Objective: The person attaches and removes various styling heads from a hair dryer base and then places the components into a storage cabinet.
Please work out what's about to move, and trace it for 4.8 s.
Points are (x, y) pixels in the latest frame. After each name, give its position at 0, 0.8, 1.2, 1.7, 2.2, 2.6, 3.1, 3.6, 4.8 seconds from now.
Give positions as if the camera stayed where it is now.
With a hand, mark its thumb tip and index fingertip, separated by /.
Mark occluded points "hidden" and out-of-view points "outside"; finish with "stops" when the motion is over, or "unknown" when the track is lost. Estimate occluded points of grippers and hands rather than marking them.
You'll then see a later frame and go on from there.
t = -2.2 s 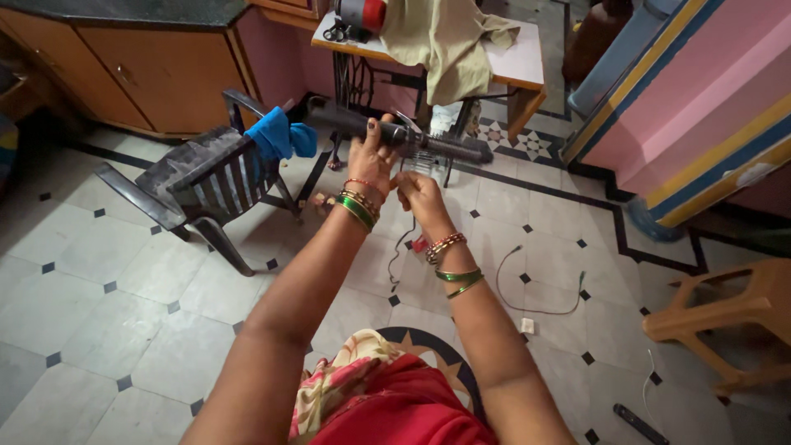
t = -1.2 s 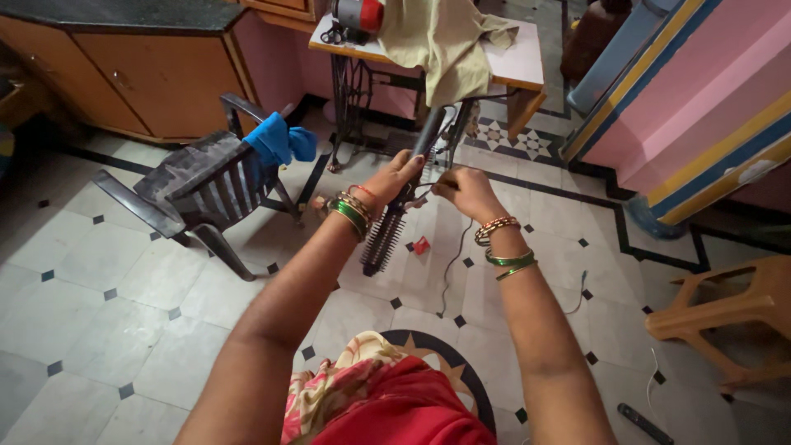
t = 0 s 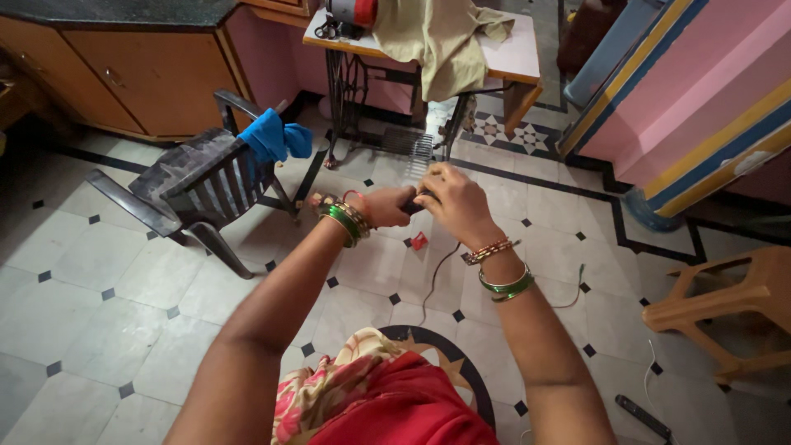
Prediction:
black corded hair styling brush: (393, 205) (387, 205) (380, 194) (385, 200) (379, 151) (371, 152) (342, 158) (374, 183) (361, 163)
left hand: (406, 219)/(410, 205) (414, 223)/(406, 203) (396, 215)/(393, 197) (401, 223)/(403, 197) (395, 165)/(395, 138) (391, 162)/(386, 136) (367, 158)/(363, 136) (392, 203)/(406, 184) (384, 174)/(391, 157)
right hand: (416, 200)/(425, 188) (421, 194)/(433, 195) (428, 201)/(445, 203) (439, 166)/(444, 167) (412, 189)/(409, 192) (400, 191)/(407, 195) (405, 206)/(413, 213) (442, 151)/(450, 148) (421, 187)/(416, 178)

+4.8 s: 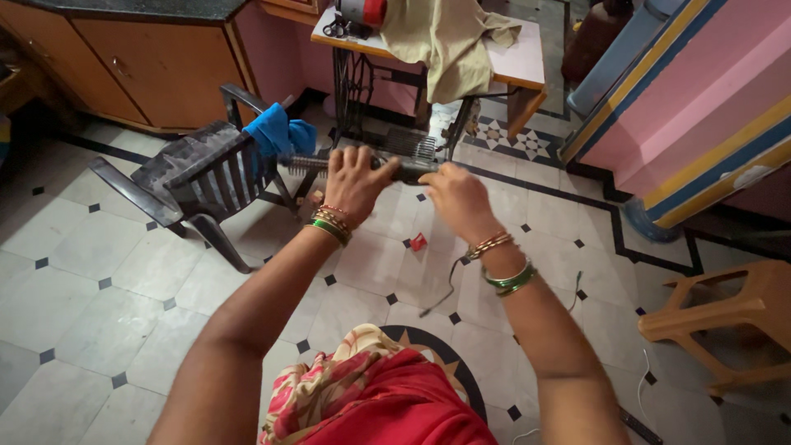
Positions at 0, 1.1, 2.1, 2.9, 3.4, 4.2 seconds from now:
black corded hair styling brush: (367, 167) (359, 176) (380, 187) (370, 179) (382, 191) (374, 194)
left hand: (390, 179)/(397, 162) (383, 185)/(384, 163) (394, 195)/(395, 172) (385, 191)/(389, 170) (395, 203)/(400, 180) (393, 204)/(398, 183)
right hand: (426, 193)/(422, 184) (421, 218)/(431, 218) (433, 199)/(429, 202) (444, 180)/(447, 176) (448, 186)/(443, 187) (448, 200)/(452, 194)

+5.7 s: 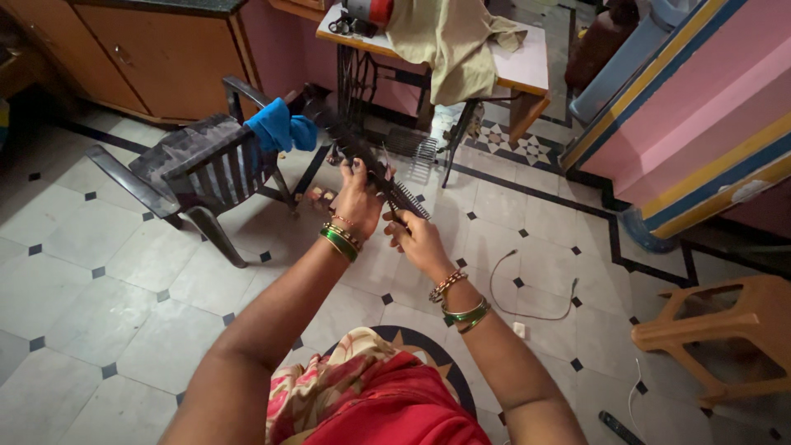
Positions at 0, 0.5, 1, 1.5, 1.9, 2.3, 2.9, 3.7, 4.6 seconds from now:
black corded hair styling brush: (368, 162) (387, 177) (394, 204) (388, 197) (385, 199) (382, 198) (377, 209) (371, 203) (362, 204)
left hand: (357, 161)/(360, 155) (366, 156)/(393, 163) (385, 180)/(410, 189) (380, 178)/(402, 175) (387, 191)/(396, 178) (381, 191)/(392, 186) (384, 197)/(391, 194) (389, 205)/(389, 190) (374, 209)/(363, 186)
right hand: (391, 224)/(386, 219) (400, 221)/(394, 214) (429, 206)/(429, 194) (409, 200)/(417, 182) (402, 196)/(404, 181) (402, 193)/(404, 184) (396, 198)/(391, 183) (394, 184)/(386, 182) (383, 187)/(378, 189)

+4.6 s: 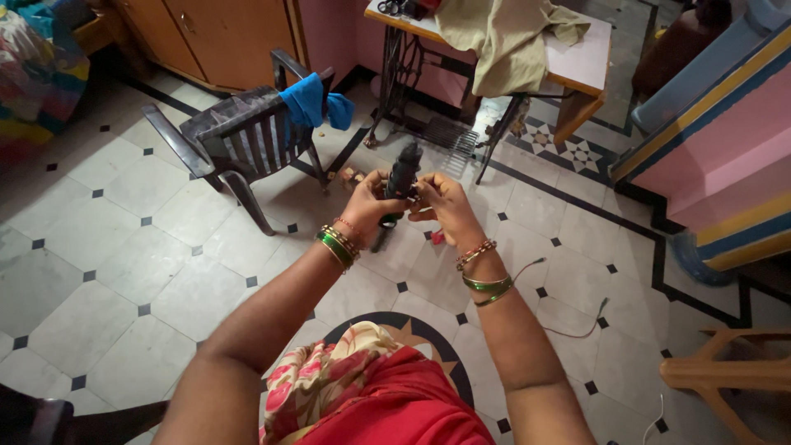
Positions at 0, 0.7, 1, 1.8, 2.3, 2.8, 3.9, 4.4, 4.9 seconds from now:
black corded hair styling brush: (395, 198) (347, 154) (292, 146) (168, 130) (136, 98) (106, 42) outside (10, 4) outside
left hand: (407, 205)/(399, 180) (359, 159)/(350, 136) (309, 153)/(299, 127) (185, 132)/(164, 100) (134, 84)/(139, 72) (96, 30)/(96, 7) outside outside outside
right hand: (418, 184)/(414, 185) (373, 141)/(369, 138) (323, 135)/(319, 131) (194, 110)/(190, 112) (150, 75)/(154, 71) (118, 32)/(112, 27) outside outside outside

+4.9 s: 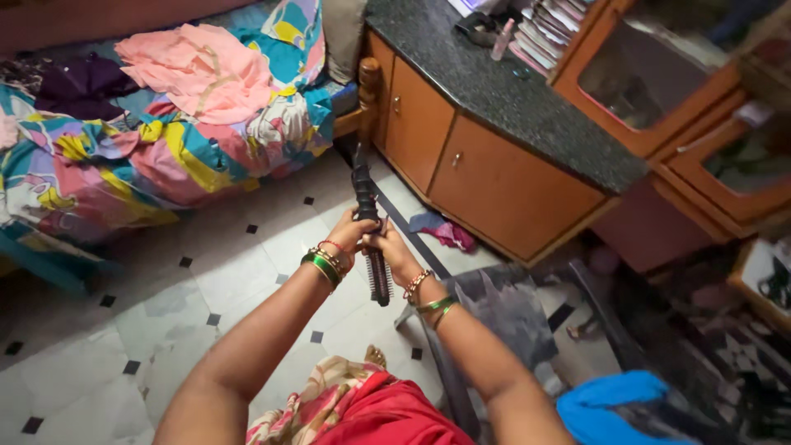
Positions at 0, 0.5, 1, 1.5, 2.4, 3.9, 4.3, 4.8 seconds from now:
black corded hair styling brush: (372, 232) (340, 109) (312, 52) outside outside outside outside outside
left hand: (373, 222)/(369, 210) (353, 149)/(352, 142) (339, 105)/(341, 113) (348, 70)/(347, 76) (371, 45)/(371, 35) outside outside outside
right hand: (367, 240)/(367, 231) (349, 156)/(346, 158) (328, 119)/(325, 119) (344, 85)/(342, 83) (365, 32)/(366, 32) outside outside outside

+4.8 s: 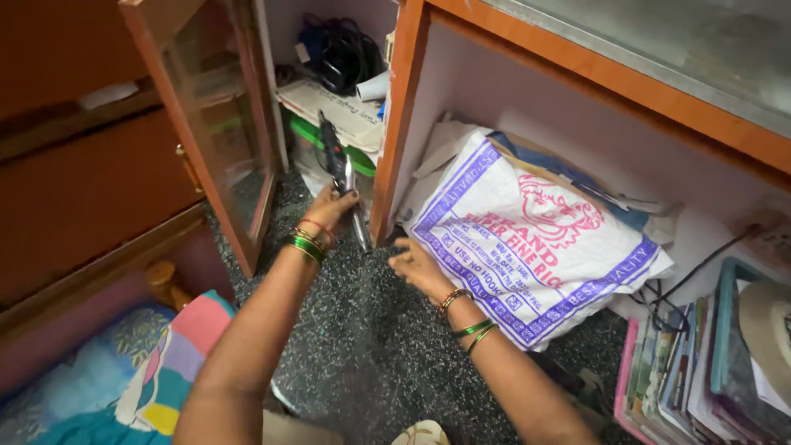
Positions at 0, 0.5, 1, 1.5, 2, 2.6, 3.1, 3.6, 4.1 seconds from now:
black corded hair styling brush: (345, 180) (373, 110) (375, 78) (374, 58) (362, 40) (375, 31) (373, 50) stops
left hand: (356, 195)/(350, 190) (370, 154)/(366, 150) (364, 126)/(352, 116) (353, 110)/(339, 106) (339, 90)/(328, 93) (352, 98)/(345, 83) (352, 131)/(348, 120) (360, 159)/(359, 145) (361, 227)/(365, 215)
right hand: (389, 264)/(395, 246) (407, 349)/(403, 313) (382, 203)/(375, 194) (370, 98)/(375, 92) (357, 100)/(360, 92) (362, 95)/(365, 91) (364, 103)/(368, 99) (376, 106)/(379, 102) (384, 121)/(389, 118)

